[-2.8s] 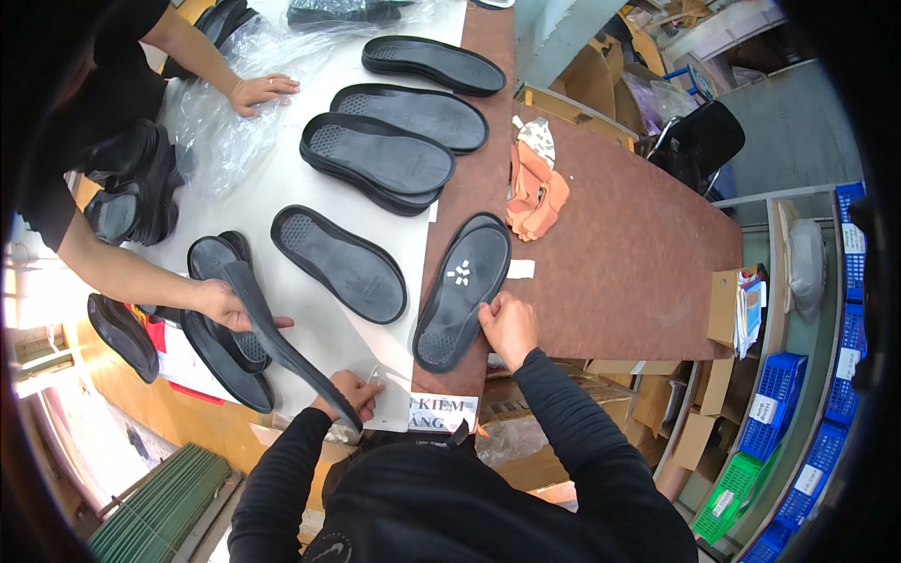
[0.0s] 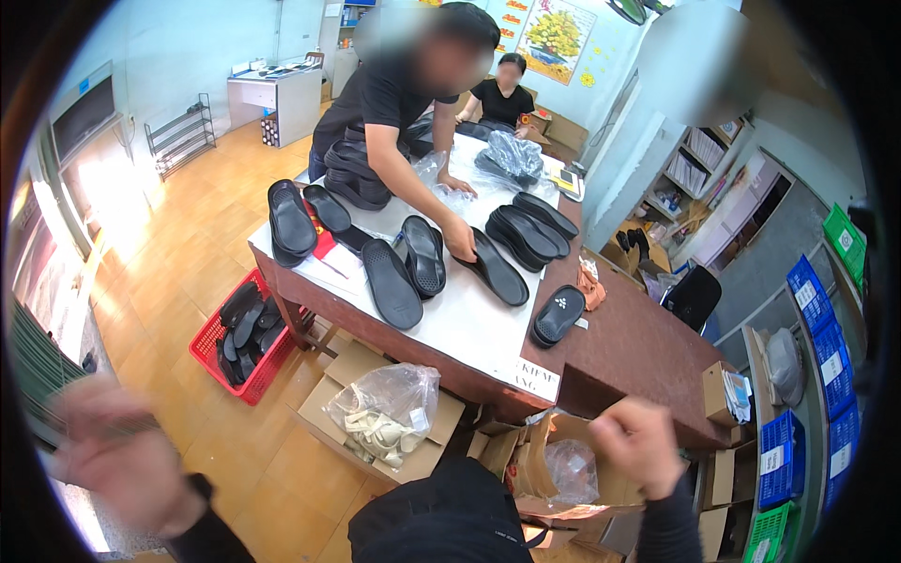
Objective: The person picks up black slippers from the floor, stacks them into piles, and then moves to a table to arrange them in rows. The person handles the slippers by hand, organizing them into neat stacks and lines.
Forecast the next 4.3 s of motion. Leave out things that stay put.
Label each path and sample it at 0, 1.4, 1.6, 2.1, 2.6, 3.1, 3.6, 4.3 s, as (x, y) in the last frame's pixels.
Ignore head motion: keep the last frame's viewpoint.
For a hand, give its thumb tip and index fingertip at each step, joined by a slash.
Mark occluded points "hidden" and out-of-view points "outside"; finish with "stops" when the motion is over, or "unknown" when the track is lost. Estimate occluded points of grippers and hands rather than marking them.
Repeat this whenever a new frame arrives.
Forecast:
left hand: (165, 397)/(172, 374) (276, 529)/(277, 536) (257, 520)/(260, 526) (289, 494)/(287, 495) (307, 503)/(305, 505) (279, 506)/(274, 506) (320, 501)/(315, 500) (316, 478)/(309, 483)
right hand: (597, 433)/(605, 435) (502, 458)/(506, 461) (480, 445)/(483, 447) (487, 474)/(491, 476) (494, 460)/(495, 465) (538, 310)/(539, 310) (536, 299)/(539, 299) (563, 252)/(562, 254)

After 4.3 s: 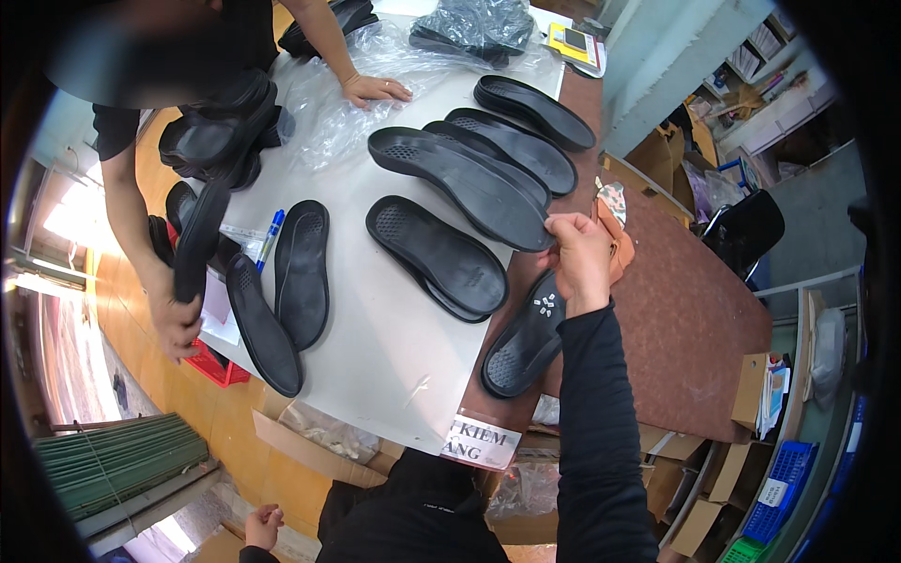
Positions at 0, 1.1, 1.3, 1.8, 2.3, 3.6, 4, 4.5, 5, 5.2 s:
black slipper sole: (462, 184) (453, 352) (412, 418) (291, 383) (337, 424) (329, 425) (324, 421) (317, 417) (309, 411) (307, 414)
black slipper sole: (436, 253) (450, 402) (419, 460) (467, 316) (411, 279) (472, 300) (500, 257) (498, 267) (437, 255) (426, 258)
black slipper sole: (431, 281) (431, 281) (431, 281) (431, 281) (431, 281) (438, 290) (479, 258) (478, 285) (423, 267) (412, 269)
left hand: (277, 511)/(276, 509) (301, 445)/(289, 410) (338, 426)/(338, 412) (239, 420)/(247, 415) (273, 451)/(278, 445) (278, 457)/(284, 450) (273, 451)/(278, 444) (267, 454)/(271, 445) stops
right hand: (550, 219)/(548, 221) (555, 345)/(560, 354) (481, 396)/(478, 399) (550, 320)/(543, 299) (464, 293)/(488, 272) (544, 245)/(553, 221) (499, 277)/(522, 252) (518, 275)/(516, 266) (459, 290)/(473, 251) (465, 292)/(469, 256)

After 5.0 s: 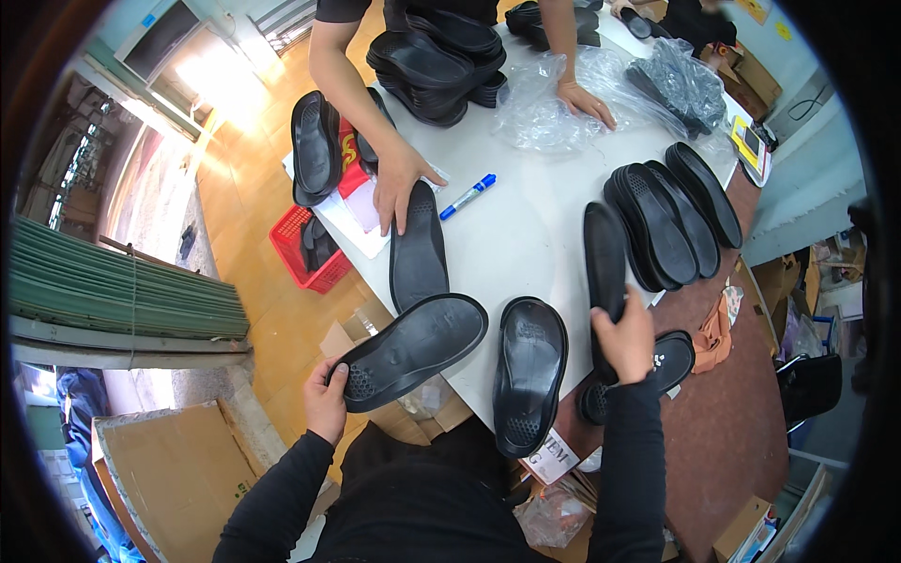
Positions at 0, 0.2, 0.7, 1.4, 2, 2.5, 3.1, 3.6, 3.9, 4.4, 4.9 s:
black slipper sole: (411, 350) (407, 351) (418, 379) (424, 366) (410, 303) (438, 288) (433, 267) stops
black slipper sole: (605, 274) (590, 272) (591, 272) (592, 272) (591, 271) (591, 274) (589, 272) (582, 289) (573, 314) (573, 307) (561, 309)
black slipper sole: (595, 279) (580, 275) (581, 276) (581, 276) (581, 276) (581, 278) (579, 273) (556, 279) (558, 312) (536, 319) (534, 330)
left hand: (343, 366)/(348, 358) (340, 367)/(345, 361) (357, 381)/(360, 376) (363, 367)/(366, 361) (357, 272)/(364, 247) (417, 285)/(368, 256) (411, 286)/(385, 266) (528, 363)/(530, 303) (548, 432)/(550, 322) (528, 392)/(548, 342) (522, 371)/(546, 346)
right hand: (603, 312)/(626, 286) (601, 316)/(619, 288) (602, 318)/(618, 288) (602, 318)/(619, 289) (599, 320)/(617, 289) (603, 319)/(620, 290) (601, 314)/(619, 288) (599, 310)/(585, 303) (579, 324)/(557, 326) (581, 328)/(583, 302) (576, 313)/(562, 314)

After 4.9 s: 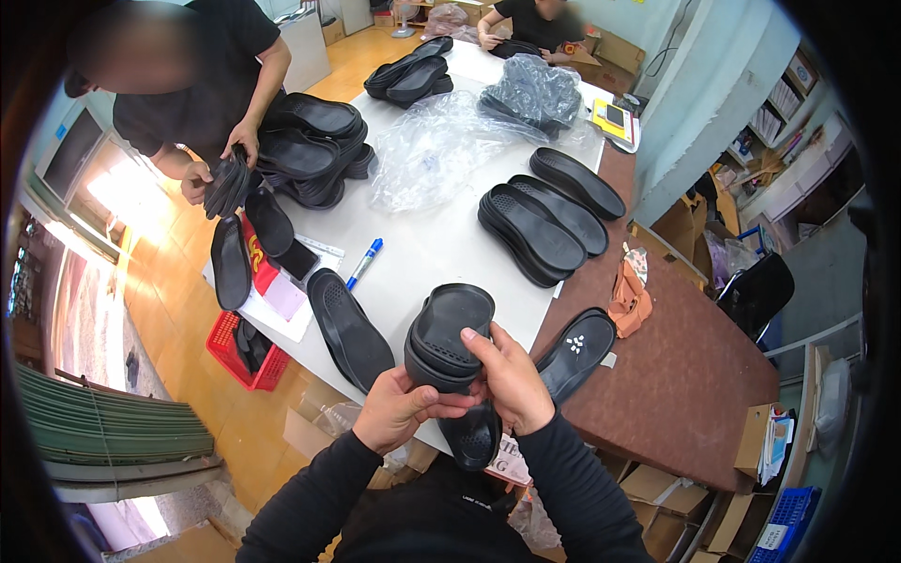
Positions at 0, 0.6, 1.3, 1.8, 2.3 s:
black slipper sole: (453, 331) (461, 312) (433, 326) (451, 350) (471, 355)
black slipper sole: (436, 355) (435, 324) (417, 326) (435, 345) (451, 343)
left hand: (436, 389)/(454, 364) (425, 386)/(400, 327) (420, 397)/(435, 385) (426, 364)/(444, 375) (445, 407)/(446, 384)
right hand: (466, 329)/(461, 335) (451, 364)/(502, 314) (439, 398)/(449, 351) (466, 363)/(457, 346) (507, 333)/(474, 322)

